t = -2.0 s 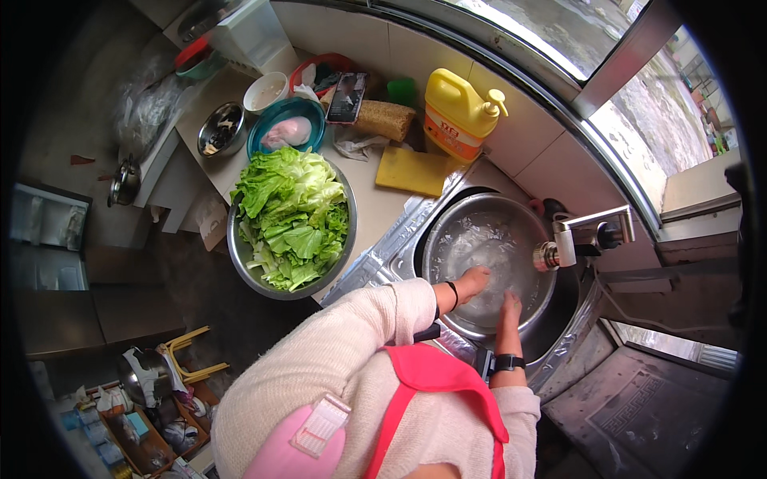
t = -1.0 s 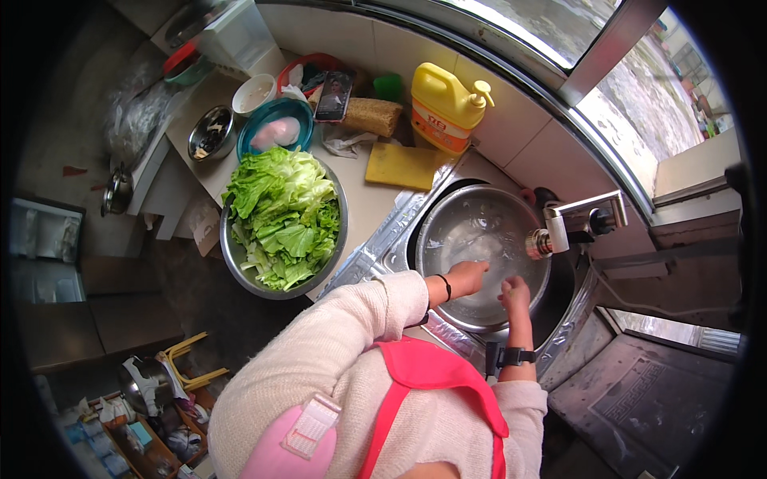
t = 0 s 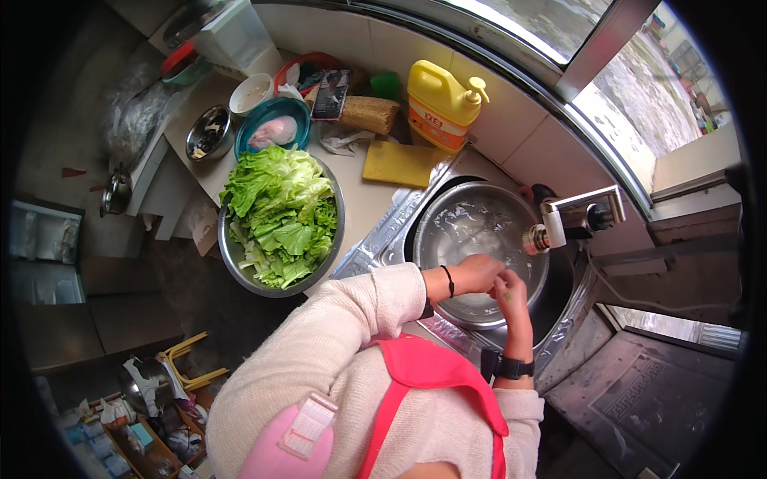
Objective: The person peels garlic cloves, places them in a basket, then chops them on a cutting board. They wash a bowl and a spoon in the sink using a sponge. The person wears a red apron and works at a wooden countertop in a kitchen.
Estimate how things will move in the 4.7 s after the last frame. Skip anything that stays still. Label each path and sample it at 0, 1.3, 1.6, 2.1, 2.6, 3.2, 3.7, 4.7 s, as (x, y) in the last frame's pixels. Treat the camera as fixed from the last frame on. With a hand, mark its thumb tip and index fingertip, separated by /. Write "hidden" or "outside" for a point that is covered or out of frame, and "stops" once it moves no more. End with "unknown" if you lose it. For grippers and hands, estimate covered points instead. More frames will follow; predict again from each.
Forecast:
left hand: (492, 280)/(492, 277) (508, 258)/(500, 255) (493, 274)/(494, 278) (477, 277)/(479, 274) (507, 264)/(510, 261) (502, 302)/(508, 298) (480, 283)/(475, 279) (367, 356)/(366, 349)
right hand: (496, 277)/(493, 278) (494, 266)/(492, 258) (484, 282)/(481, 272) (503, 284)/(504, 281) (505, 261)/(487, 255) (514, 266)/(508, 277) (509, 290)/(509, 294) (482, 294)/(487, 281)

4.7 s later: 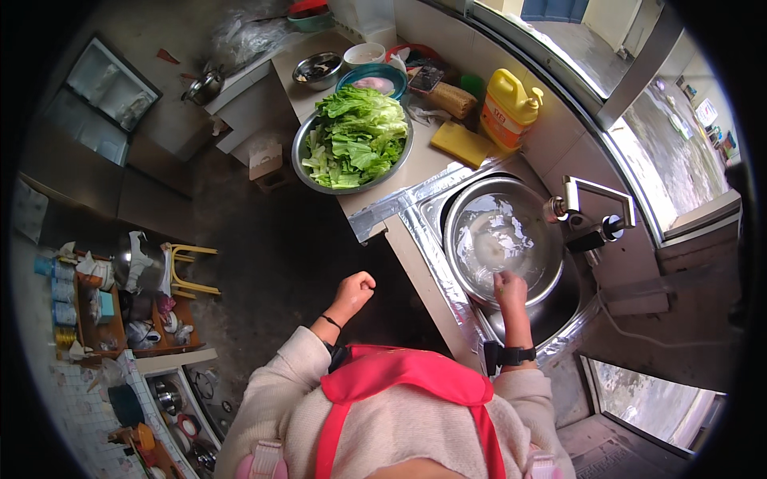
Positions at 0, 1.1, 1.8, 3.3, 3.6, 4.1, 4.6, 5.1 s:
steel cleaver with black handle: hidden outside outside (179, 478) outside outside outside outside
left hand: (370, 294)/(372, 287) (320, 450)/(324, 448) (327, 469)/(334, 469) outside outside stops
right hand: (494, 278)/(502, 270) (271, 350)/(259, 339) (207, 405)/(204, 402) (183, 469)/(176, 465) (182, 472)/(176, 468) outside outside outside

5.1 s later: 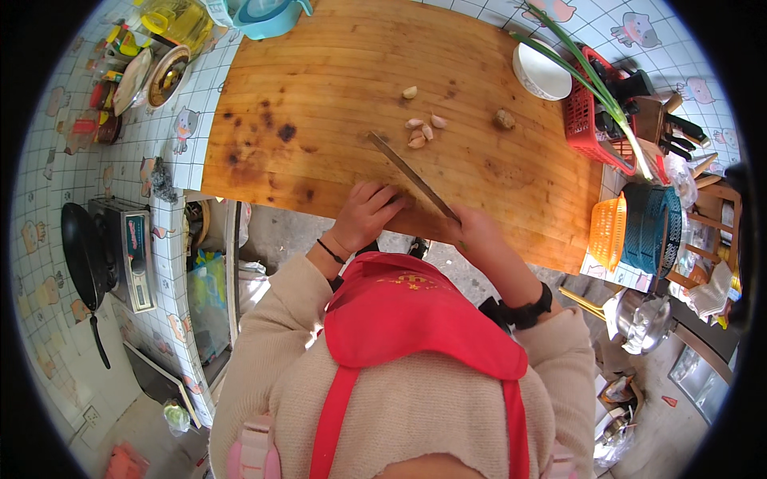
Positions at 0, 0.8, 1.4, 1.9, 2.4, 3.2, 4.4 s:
steel cleaver with black handle: (418, 182) (413, 196) (394, 182) (397, 181) (402, 184) (387, 155) (377, 161)
right hand: (452, 226)/(447, 216) (455, 238)/(450, 226) (435, 226)/(435, 217) (435, 226)/(437, 222) (442, 229)/(442, 221) (416, 203)/(419, 199) (409, 203)/(409, 194)

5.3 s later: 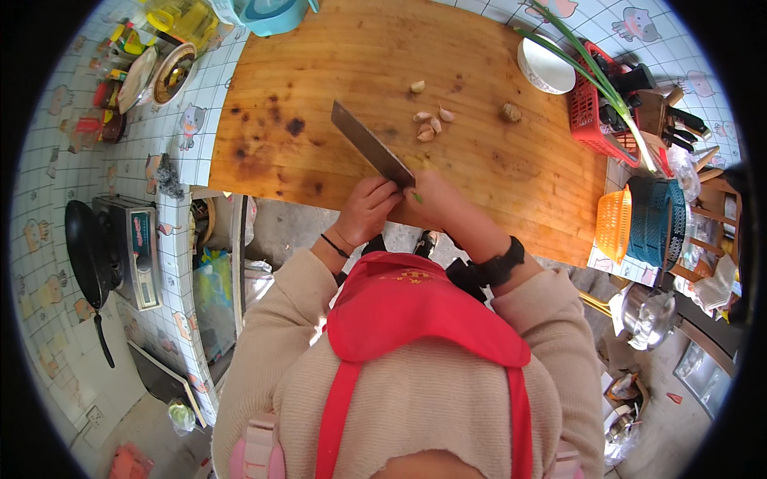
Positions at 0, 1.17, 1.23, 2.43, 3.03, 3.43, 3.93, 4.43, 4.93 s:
steel cleaver with black handle: (376, 148) (461, 141) (471, 140) (442, 179) (419, 161) (421, 192) (444, 174) (426, 157) (479, 174)
piece of ginger: hidden (410, 168) (406, 164) (414, 172) (414, 172) (425, 165) stops
left hand: (387, 206)/(401, 196) (383, 147)/(416, 147) (384, 150)/(413, 148) (400, 193)/(408, 183) (402, 193)/(412, 181) (353, 172)/(349, 157) (423, 189)/(432, 175) (419, 189)/(429, 174) (419, 180)/(432, 163)
right hand: (408, 190)/(408, 186) (464, 187)/(463, 195) (476, 184)/(476, 193) (474, 225)/(479, 224) (452, 208)/(456, 207) (454, 232)/(461, 228) (481, 215)/(489, 216) (468, 196)/(470, 191) (496, 224)/(497, 222)

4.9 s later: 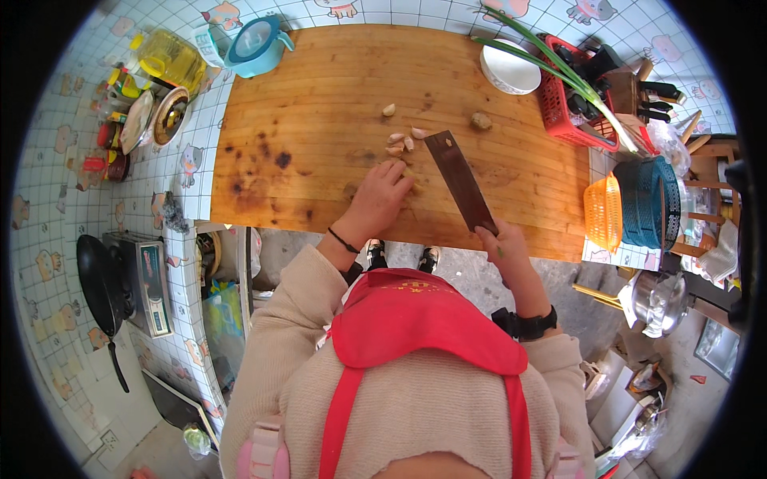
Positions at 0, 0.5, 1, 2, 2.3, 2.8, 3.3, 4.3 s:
steel cleaver with black handle: (463, 186) (480, 188) (519, 174) (513, 158) (513, 158) hidden hidden hidden
white ceramic bowl: (511, 67) (511, 67) (511, 67) (525, 221) (532, 379) outside outside outside
left hand: (400, 198)/(410, 180) (400, 187)/(407, 182) (395, 195)/(409, 178) (452, 231)/(465, 207) (514, 355)/(529, 329) (500, 476)/(505, 464) outside outside
right hand: (480, 231)/(481, 228) (495, 232)/(497, 230) (523, 213)/(537, 205) (529, 249)/(525, 225) (517, 386)/(519, 364) outside/(480, 471) outside outside

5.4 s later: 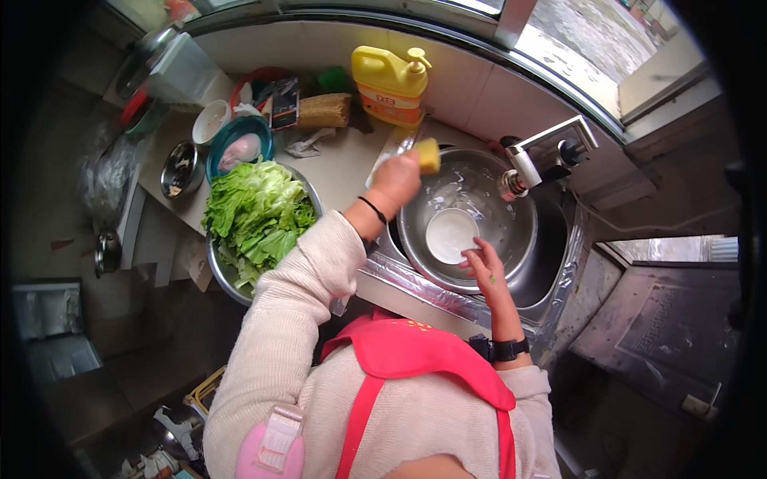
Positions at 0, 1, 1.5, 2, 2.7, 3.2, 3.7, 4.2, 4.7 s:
white ceramic bowl: (453, 236) (454, 247) (458, 236) (452, 254) (444, 224) (464, 230) (457, 210) (454, 228) (456, 237)
yellow sponge: (424, 157) (461, 224) (447, 250) (480, 234) (467, 236) (465, 250) (468, 226) (464, 238) (447, 252)
left hand: (411, 167)/(412, 163) (455, 225)/(444, 222) (455, 211)/(450, 213) (446, 218)/(449, 235) (447, 206)/(436, 200) (463, 218)/(454, 213) (469, 218)/(454, 197) (463, 218)/(449, 212) (457, 216)/(450, 218)
right hand: (471, 253)/(473, 241) (460, 235)/(461, 232) (453, 256)/(452, 257) (453, 245)/(454, 243) (466, 225)/(463, 224) (450, 244)/(446, 236) (469, 232)/(471, 230) (460, 216)/(455, 218) (452, 255)/(447, 254)

